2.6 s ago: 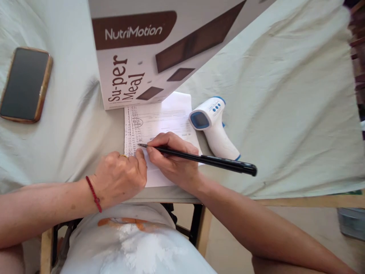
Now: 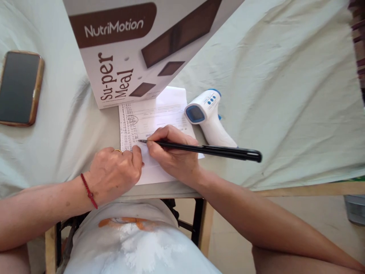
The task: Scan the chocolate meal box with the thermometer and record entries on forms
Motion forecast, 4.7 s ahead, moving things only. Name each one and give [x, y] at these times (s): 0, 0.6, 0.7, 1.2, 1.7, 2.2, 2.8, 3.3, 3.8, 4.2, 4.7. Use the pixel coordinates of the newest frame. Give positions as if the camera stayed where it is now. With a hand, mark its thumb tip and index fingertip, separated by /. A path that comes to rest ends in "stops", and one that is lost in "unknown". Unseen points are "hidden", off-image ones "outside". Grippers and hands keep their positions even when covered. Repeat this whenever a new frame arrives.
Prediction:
white NutriMotion chocolate meal box: [140, 44] [140, 44] [140, 44] [140, 44] [140, 35] [156, 39] [154, 34] [157, 33] [155, 37] [152, 33] [154, 37]
black pen: [197, 149] [198, 150] [202, 150] [176, 142] [181, 180] stops
white and blue infrared thermometer: [210, 118] [210, 118] [210, 118] [210, 118] [206, 112] [194, 148] [180, 135] [179, 134] [204, 148] hidden [201, 121]
left hand: [134, 156]/[134, 152] [144, 166]/[134, 149] [143, 164]/[133, 149] [132, 164]/[128, 175] [117, 96]/[105, 61] [131, 109]/[122, 88] [135, 120]/[123, 94] [136, 123]/[123, 91] [133, 122]/[120, 88] [133, 121]/[118, 88] [132, 122]/[116, 88]
right hand: [151, 142]/[152, 149] [151, 143]/[153, 149] [152, 140]/[152, 144] [179, 126]/[157, 121] [191, 121]/[216, 128] [166, 155]/[172, 154] [161, 143]/[168, 146] [159, 145]/[166, 146] [183, 163]/[168, 144] unknown

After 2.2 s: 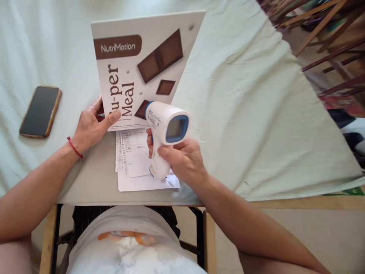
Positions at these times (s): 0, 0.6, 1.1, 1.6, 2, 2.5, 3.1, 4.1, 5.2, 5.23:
white NutriMotion chocolate meal box: [141, 72] [139, 70] [140, 69] [139, 71] [138, 69] [139, 71] [129, 64] [131, 72] stops
black pen: [164, 170] [164, 170] [164, 170] [164, 170] [164, 170] [164, 170] [158, 153] [198, 153] [164, 160] [164, 160]
white and blue infrared thermometer: [165, 137] [157, 129] [157, 130] [168, 133] [214, 125] [186, 130] [183, 136] stops
left hand: [124, 113]/[120, 102] [127, 121]/[121, 105] [128, 124]/[121, 104] [126, 123]/[119, 102] [126, 123]/[118, 102] [126, 124]/[116, 102] [121, 111]/[108, 89] [137, 170]/[134, 138] [131, 157]/[133, 138] [131, 157]/[133, 138]
right hand: [150, 148]/[156, 149] [146, 139]/[153, 143] [145, 141]/[152, 144] [155, 144]/[151, 139] [192, 145]/[172, 138] [178, 140]/[199, 145] [166, 147]/[154, 150] [163, 146]/[157, 141] [138, 155]/[139, 159] [138, 155]/[139, 159]

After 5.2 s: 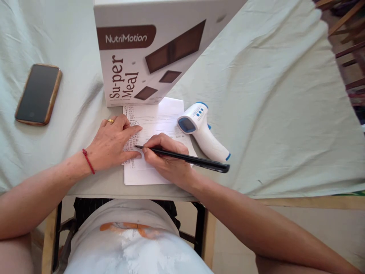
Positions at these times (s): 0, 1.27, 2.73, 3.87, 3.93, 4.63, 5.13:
white NutriMotion chocolate meal box: [148, 47] [148, 47] [143, 47] [150, 39] [150, 39] [152, 44] [152, 49]
black pen: [181, 157] [185, 156] [172, 172] stops
white and blue infrared thermometer: [201, 129] [201, 129] [199, 125] [173, 119] [173, 119] [176, 122] [233, 112]
left hand: [137, 151]/[139, 130] [136, 152]/[138, 129] [124, 100]/[111, 66] [128, 96]/[120, 79] [128, 96]/[121, 80] [128, 101]/[118, 80] [126, 105]/[112, 75]
right hand: [146, 149]/[147, 154] [148, 149]/[150, 152] [181, 132]/[200, 122] [155, 123]/[160, 134] [155, 123]/[161, 134] [156, 128]/[159, 133] [203, 130]/[192, 131]

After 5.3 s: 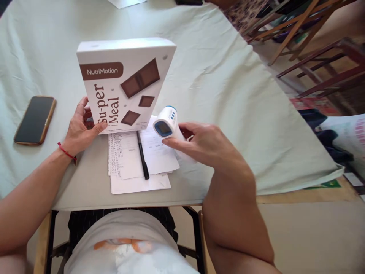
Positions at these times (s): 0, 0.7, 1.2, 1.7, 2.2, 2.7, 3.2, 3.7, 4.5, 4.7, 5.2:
white NutriMotion chocolate meal box: [124, 86] [108, 83] [108, 83] [108, 83] [108, 83] [108, 83] [108, 83] [108, 83] [107, 81] stops
black pen: [143, 155] [141, 155] [154, 161] [153, 165] [155, 163] [156, 163] [158, 161] [158, 161] [137, 154] stops
white and blue infrared thermometer: [172, 129] [171, 137] [171, 137] [171, 137] [171, 137] [171, 137] [171, 137] [171, 137] [171, 137] [170, 132] [170, 118]
left hand: [109, 125]/[97, 99] [96, 116]/[85, 120] [122, 166]/[123, 147] [122, 166]/[124, 146] [122, 167]/[123, 146] [122, 167]/[123, 146] [122, 168]/[123, 146] [122, 168]/[123, 146] [95, 119]/[73, 107] unknown
right hand: [161, 141]/[174, 143] [147, 149]/[133, 151] [135, 159]/[133, 160] [131, 162]/[132, 165] [132, 161]/[134, 164] [134, 161]/[134, 164] [135, 161]/[135, 162] [135, 161]/[136, 163] [158, 136]/[150, 127] [161, 139]/[171, 124] [156, 133]/[160, 128]

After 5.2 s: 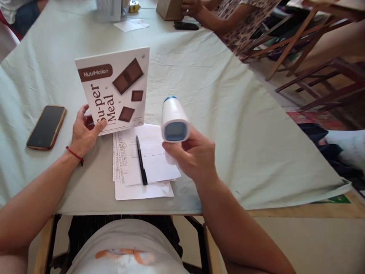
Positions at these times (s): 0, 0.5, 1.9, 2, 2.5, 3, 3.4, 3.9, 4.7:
white NutriMotion chocolate meal box: [115, 91] [126, 99] [124, 99] [125, 98] [123, 96] [125, 97] [123, 95] stops
white and blue infrared thermometer: [174, 128] [145, 143] [158, 145] [153, 148] [145, 143] [148, 145] [144, 142] [147, 141] [166, 142]
left hand: [108, 122]/[93, 105] [114, 128]/[101, 111] [118, 134]/[110, 118] [119, 133]/[111, 118] [118, 135]/[111, 117] [119, 133]/[111, 115] [121, 133]/[110, 115] [121, 134]/[110, 118] [120, 131]/[109, 117]
right hand: [161, 141]/[164, 137] [137, 150]/[143, 154] [148, 151]/[145, 153] [142, 152]/[141, 154] [140, 146]/[138, 151] [141, 150]/[143, 153] [139, 150]/[139, 150] [133, 160]/[138, 151] [146, 167]/[147, 151]

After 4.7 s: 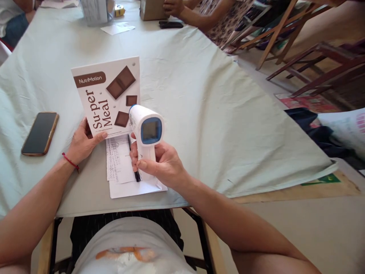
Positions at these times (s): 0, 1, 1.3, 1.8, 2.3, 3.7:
white NutriMotion chocolate meal box: [109, 97] [93, 94] stops
black pen: [136, 172] [136, 172] [136, 172] [136, 172] [136, 172] [151, 169]
white and blue infrared thermometer: [147, 139] [151, 131] [150, 131] [148, 130] [154, 135] [154, 135]
left hand: [110, 133]/[100, 120] [94, 125]/[79, 108] [92, 128]/[83, 129] [129, 177]/[123, 139] [129, 177]/[123, 141] [126, 176]/[121, 141]
right hand: [132, 164]/[135, 149] [139, 143]/[143, 139] [139, 141]/[143, 139] [146, 141]/[150, 131] [129, 153]/[130, 143] [128, 168]/[130, 166]

